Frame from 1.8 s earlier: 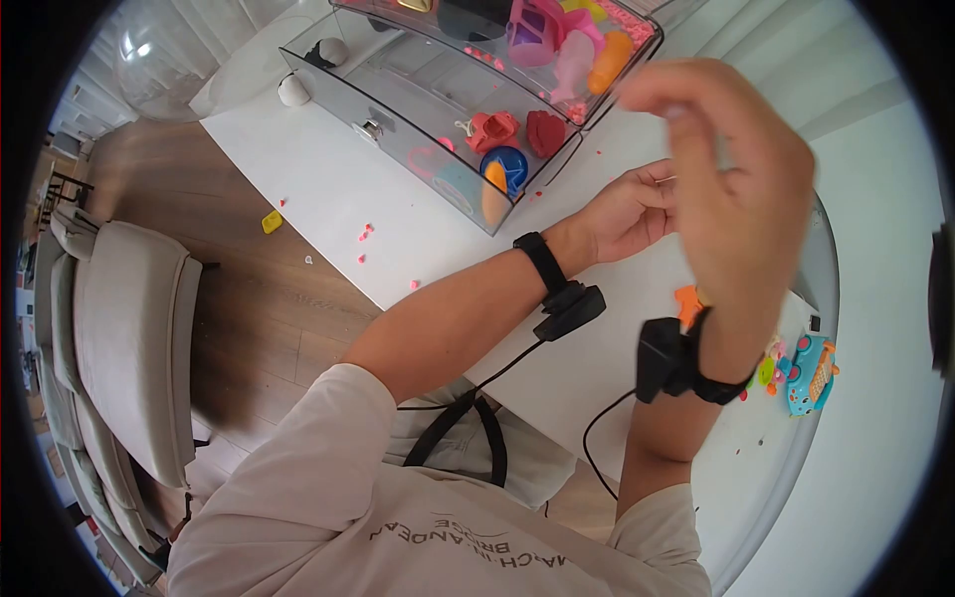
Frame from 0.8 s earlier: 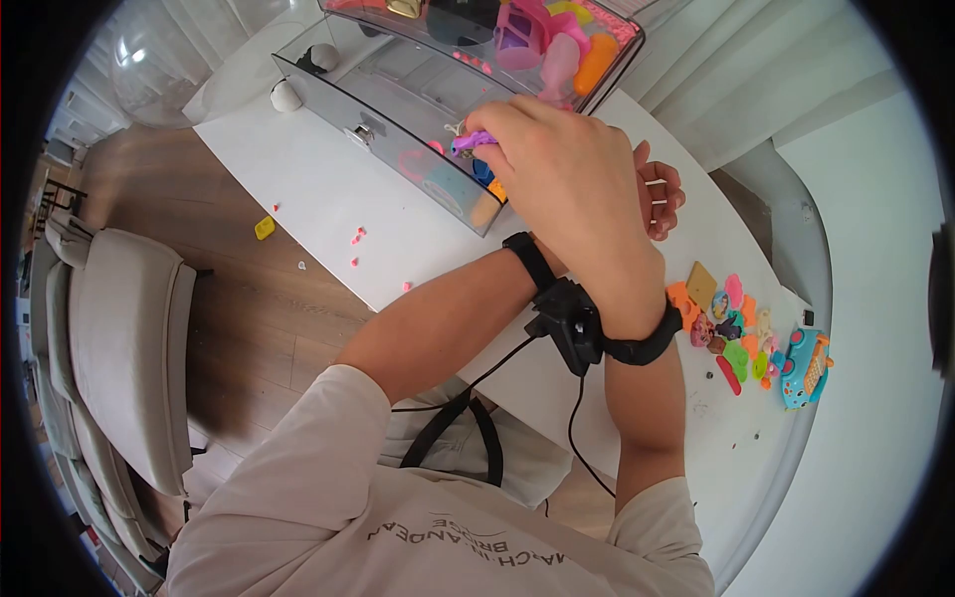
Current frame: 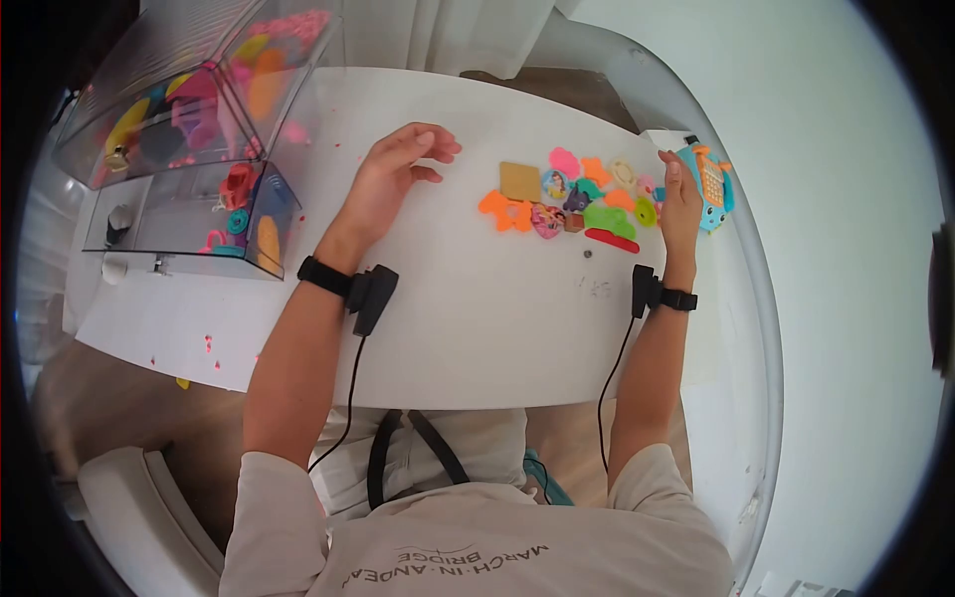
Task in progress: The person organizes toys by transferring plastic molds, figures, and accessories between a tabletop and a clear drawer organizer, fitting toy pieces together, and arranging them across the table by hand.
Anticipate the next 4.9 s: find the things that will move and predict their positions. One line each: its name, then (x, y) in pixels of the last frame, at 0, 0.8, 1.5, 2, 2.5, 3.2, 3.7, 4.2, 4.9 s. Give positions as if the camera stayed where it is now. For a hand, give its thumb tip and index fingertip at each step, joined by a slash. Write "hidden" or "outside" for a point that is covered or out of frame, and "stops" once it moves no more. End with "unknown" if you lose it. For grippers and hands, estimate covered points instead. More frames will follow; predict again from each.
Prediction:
pink scalloped mold: (564, 161) (564, 161) (564, 161) (564, 161) (478, 124) (450, 149) (438, 153) (428, 101) (375, 73)
orange star mold: (595, 170) (595, 170) (510, 154) (455, 156) (451, 155) (444, 170) (426, 152) (403, 130) (390, 121)
tan square block: (519, 182) (519, 182) (482, 179) (429, 160) (428, 158) (400, 149) (401, 146) (428, 147) (420, 151)
cream ring-shaped toy: (622, 173) (610, 170) (538, 164) (481, 176) (478, 187) stops
round blue picture badge: (555, 187) (555, 187) (507, 186) (459, 198) (448, 207) stops
pink heart picture toy: (548, 221) (548, 221) (507, 232) (449, 263) stops
flat orange cutout piece: (504, 210) (504, 210) (474, 210) (430, 218) (401, 237) stops
green toy spoon: (604, 219) (604, 219) (549, 227) (493, 260) stops
lime green toy pan: (646, 210) (599, 206) (550, 203) hidden hidden hidden hidden hidden hidden
small brown cube: (573, 222) (573, 222) (532, 244) (514, 265) (514, 265) (514, 265) (514, 265) (514, 265) hidden
teal star mold: (588, 190) (588, 190) (517, 207) (463, 222) stops
dark purple figure: (576, 200) (576, 200) (523, 211) (483, 229) stops
small pale pink toy: hidden hidden (562, 162) (511, 164) hidden hidden hidden hidden hidden
left hand: (427, 134)/(448, 140) (428, 137)/(448, 145) (494, 248)/(502, 167) (446, 160)/(438, 131) (426, 177)/(437, 141) (386, 144)/(392, 113) (402, 156)/(402, 115) (395, 134)/(400, 111) (389, 119)/(403, 117)
right hand: (674, 162)/(663, 154) (606, 185)/(618, 164) (546, 175)/(556, 156) (502, 173)/(507, 153) (488, 139)/(472, 114) (455, 160)/(453, 140) (442, 179)/(423, 141) (411, 120)/(415, 87) (334, 94)/(347, 41)

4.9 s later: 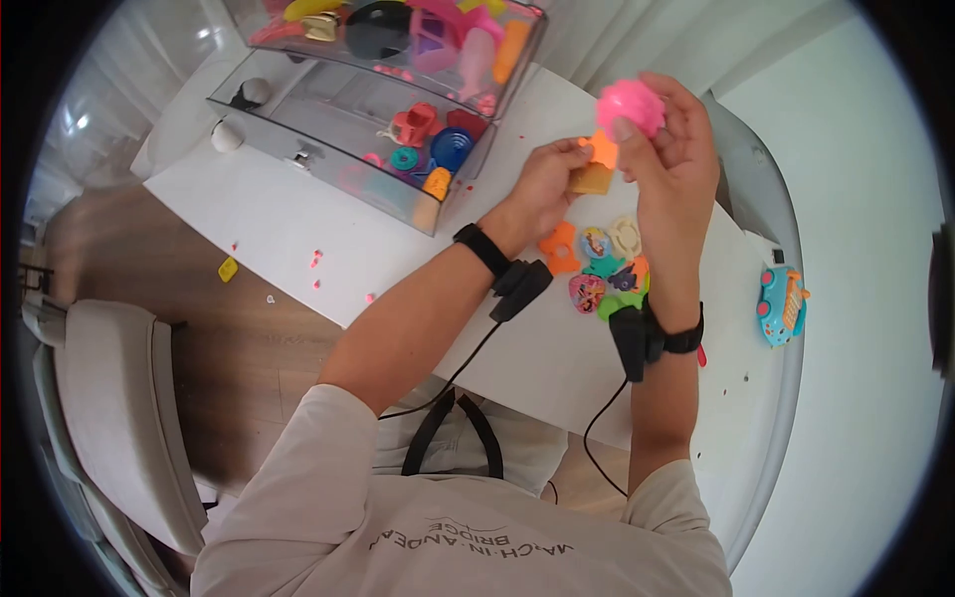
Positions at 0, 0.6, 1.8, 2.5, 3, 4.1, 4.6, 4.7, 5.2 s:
pink scalloped mold: (630, 110) (422, 161) stops
orange star mold: (601, 149) (602, 134) (338, 132) stops
tan square block: (589, 179) (594, 175) (605, 154) (517, 182) (512, 162) (358, 100) stops
left hand: (589, 143)/(599, 146) (584, 132)/(604, 120) (579, 148)/(585, 95) (551, 121)/(586, 107) (520, 123)/(555, 105) (539, 109)/(583, 109) (595, 139)/(609, 143) (614, 180)/(618, 174) (609, 284)/(646, 228)
right hand: (620, 119)/(642, 80) (592, 94)/(598, 74) (612, 133)/(628, 134) (466, 118)/(475, 102) (505, 198)/(522, 152) (406, 154)/(382, 138) (690, 196)/(690, 174) (678, 221)/(680, 195) (627, 231)/(641, 209)

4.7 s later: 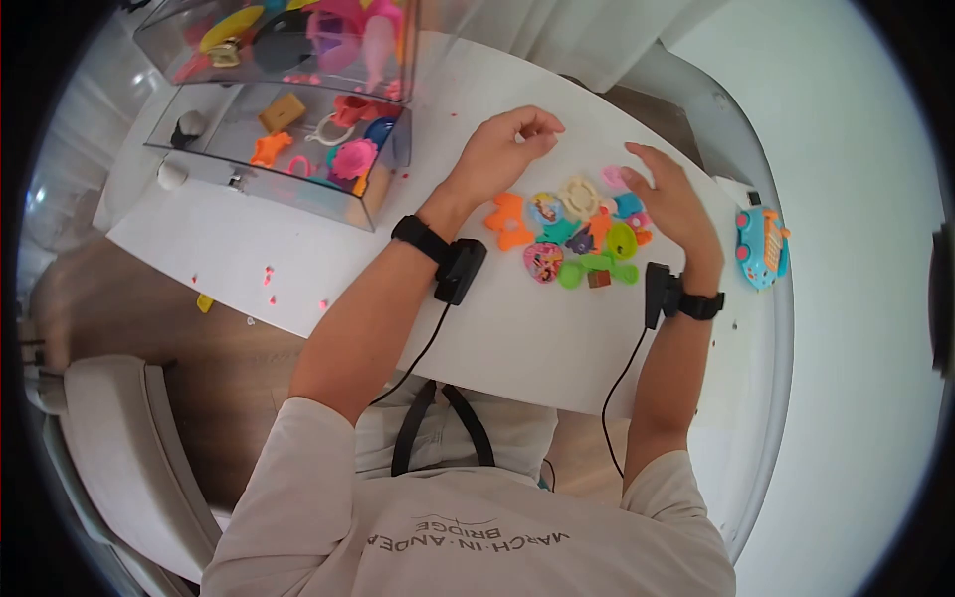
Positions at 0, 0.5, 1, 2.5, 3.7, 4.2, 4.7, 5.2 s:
cream ring-shaped toy: (579, 196) (573, 194) (568, 193) (552, 184) hidden hidden (533, 156) hidden
round blue picture badge: (545, 209) (564, 211) hidden hidden hidden (550, 219) (549, 212) (536, 192)
teal star mold: (558, 233) (553, 234) (548, 235) hidden hidden hidden hidden (541, 180)
dark purple figure: (580, 242) (584, 239) (585, 232) hidden hidden hidden hidden (554, 123)
blue toy cup: (627, 204) hidden hidden hidden hidden (569, 168) (565, 174) (551, 148)
small pale pink toy: (615, 178) (609, 181) (603, 184) (578, 207) (578, 169) (600, 180) (619, 191) (634, 199)
round pink knobbed toy: (639, 221) hidden hidden hidden hidden (562, 190) (569, 190) (540, 167)
left hand: (553, 141)/(559, 134) (567, 249)/(597, 185) (561, 229)/(580, 169) (536, 201)/(565, 172) (561, 129)/(580, 148) (561, 133)/(572, 148) (571, 142)/(562, 145) (544, 129)/(549, 132)
right hand: (632, 173)/(631, 146) (578, 191)/(591, 167) (585, 187)/(598, 172) (569, 208)/(566, 195) (553, 174)/(568, 142) (579, 161)/(578, 149) (590, 160)/(594, 151) (664, 164)/(645, 165)

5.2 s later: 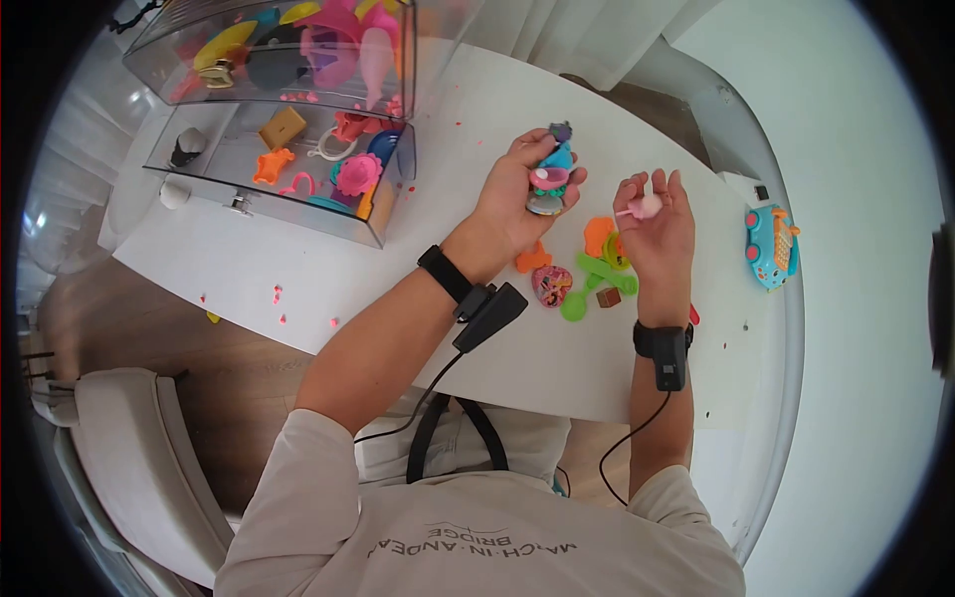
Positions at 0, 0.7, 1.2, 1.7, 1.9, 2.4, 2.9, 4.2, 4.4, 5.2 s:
round blue picture badge: (545, 203) (536, 195) (529, 189) (526, 187) (526, 186) (526, 183) (526, 176) hidden hidden (518, 180)
teal star mold: (549, 191) hidden hidden hidden hidden hidden hidden hidden hidden (450, 106)
dark purple figure: (561, 133) (564, 131) (512, 95) (480, 79) (317, 158) hidden hidden hidden hidden hidden
blue toy cup: (558, 157) (576, 159) (553, 118) (547, 142) (551, 135) (549, 122) (453, 94) (301, 181) stops
small pale pink toy: (643, 206) (477, 186) (328, 188) stops
round pink knobbed toy: (548, 178) (540, 174) (534, 171) (533, 169) (530, 166) (525, 162) (519, 159) (345, 155) hidden hidden
left hand: (551, 138)/(556, 141) (559, 143)/(555, 126) (542, 124)/(542, 105) (537, 115)/(544, 103) (535, 120)/(537, 106) (527, 119)/(528, 77) (515, 116)/(525, 100) (481, 102)/(520, 98) (444, 117)/(486, 98) (474, 92)/(525, 100)
right hand: (674, 170)/(654, 171) (309, 199)/(307, 181) (519, 119)/(527, 99) (495, 92)/(497, 78) (343, 173)/(351, 145) (546, 70)/(566, 65) (424, 76)/(434, 57) (358, 178)/(335, 138) (383, 162)/(364, 129) (461, 98)/(455, 83)

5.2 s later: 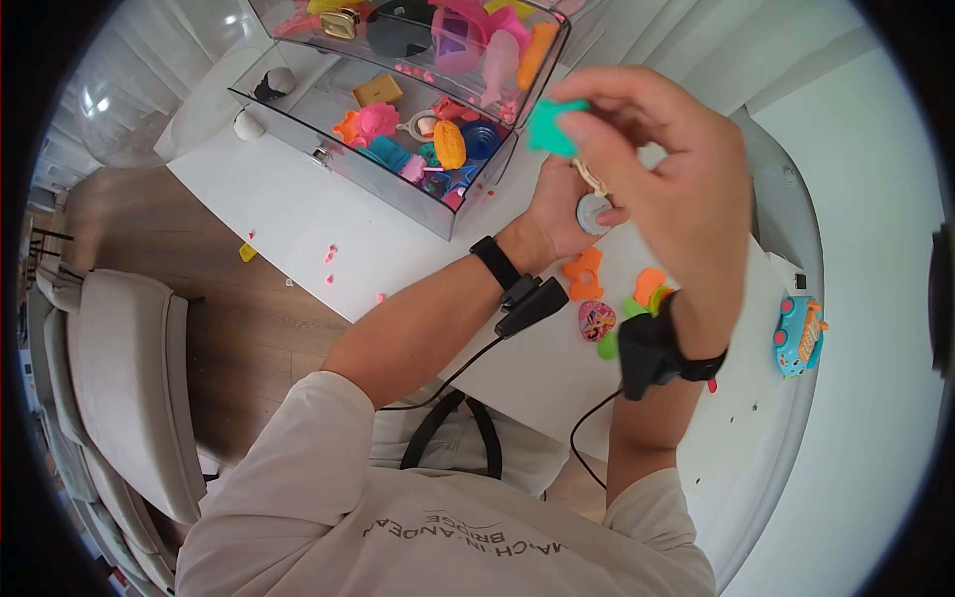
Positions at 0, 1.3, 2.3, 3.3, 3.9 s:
cream ring-shaped toy: (591, 178) (360, 123) stops
round blue picture badge: (594, 213) hidden hidden (469, 180) (469, 180)
pink heart picture toy: (595, 319) hidden hidden (618, 351) (657, 282)
red toy knife: (712, 385) (712, 385) (712, 385) (711, 319) hidden
green toy spoon: (609, 345) (609, 345) (609, 345) (609, 345) (622, 305)
teal star mold: (555, 127) (439, 200) stops
left hand: (577, 119)/(622, 142) (590, 139)/(632, 134) (582, 139)/(625, 127) (608, 346)/(671, 295) (637, 297)/(659, 256)
right hand: (584, 128)/(579, 111) (457, 152)/(454, 121) (443, 175)/(439, 159) (708, 318)/(729, 277) (629, 322)/(652, 267)

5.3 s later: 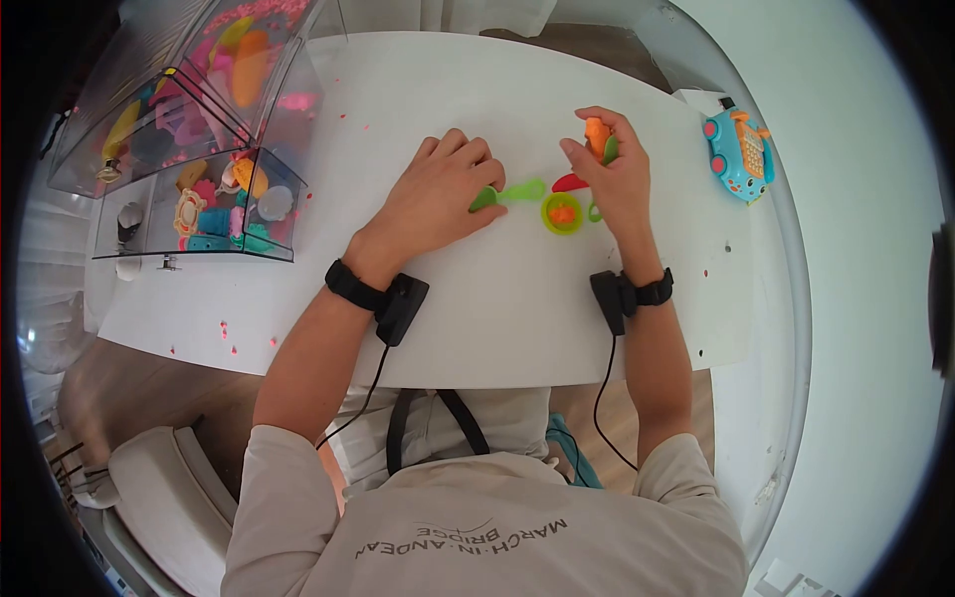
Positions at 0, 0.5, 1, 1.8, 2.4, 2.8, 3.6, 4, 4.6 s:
red toy knife: (569, 182) hidden hidden (556, 188) (556, 183) (555, 180) (529, 192) (156, 186) (171, 214)
green toy spoon: (504, 194) (475, 157) (540, 170) (515, 173) (511, 171) (504, 183) (499, 148) (464, 111) (410, 60)
lime green toy pan: (563, 213) (563, 213) (537, 206) (509, 189) (491, 177) (492, 185) (494, 193) hidden hidden
orange flat toy mold: (597, 137) (560, 154) (538, 143) (565, 180) (537, 177) (567, 173) (541, 166) (183, 151) (186, 208)
left hand: (491, 205)/(492, 187) (466, 171)/(460, 164) (520, 194)/(514, 176) (498, 196)/(491, 173) (479, 196)/(470, 175) (469, 198)/(465, 181) (469, 186)/(463, 171) (430, 132)/(448, 128) (409, 108)/(425, 106)
right hand: (567, 145)/(579, 120) (545, 169)/(549, 144) (545, 157)/(545, 146) (570, 179)/(572, 169) (550, 203)/(560, 193) (571, 191)/(576, 171) (527, 188)/(532, 177) (188, 165)/(199, 130) (220, 188)/(205, 165)

